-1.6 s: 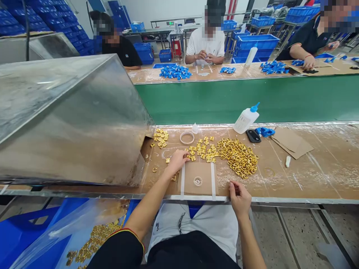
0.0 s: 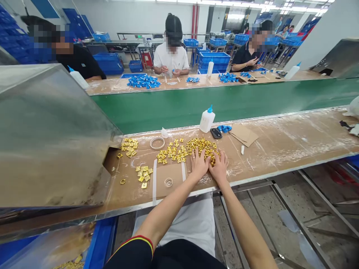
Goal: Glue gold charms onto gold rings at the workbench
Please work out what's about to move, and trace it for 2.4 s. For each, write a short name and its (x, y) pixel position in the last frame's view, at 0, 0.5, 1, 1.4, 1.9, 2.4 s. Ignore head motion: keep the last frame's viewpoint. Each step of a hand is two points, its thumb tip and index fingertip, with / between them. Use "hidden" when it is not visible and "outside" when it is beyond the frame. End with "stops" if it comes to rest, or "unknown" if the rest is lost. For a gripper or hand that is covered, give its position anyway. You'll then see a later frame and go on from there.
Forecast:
handful of gold rings: (207, 152) (209, 150) (208, 152) (213, 143) (209, 137) outside
left hand: (208, 157)/(206, 150) (209, 154)/(210, 149) (207, 151)/(210, 148) (213, 142)/(215, 140) (212, 137)/(214, 133) outside
right hand: (209, 158)/(210, 152) (212, 153)/(208, 151) (212, 149)/(206, 148) (218, 141)/(211, 140) (218, 136)/(209, 135) (29, 232)/(30, 220)

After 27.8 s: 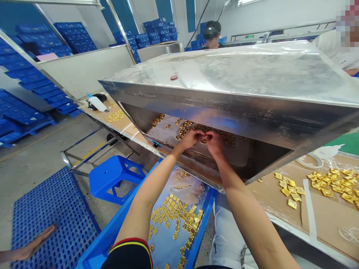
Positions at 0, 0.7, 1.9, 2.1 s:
left hand: (205, 138)/(206, 138) (198, 142)/(202, 143) (206, 140)/(211, 140) (211, 139)/(211, 137)
right hand: (207, 136)/(203, 134) (205, 145)/(202, 142) unknown

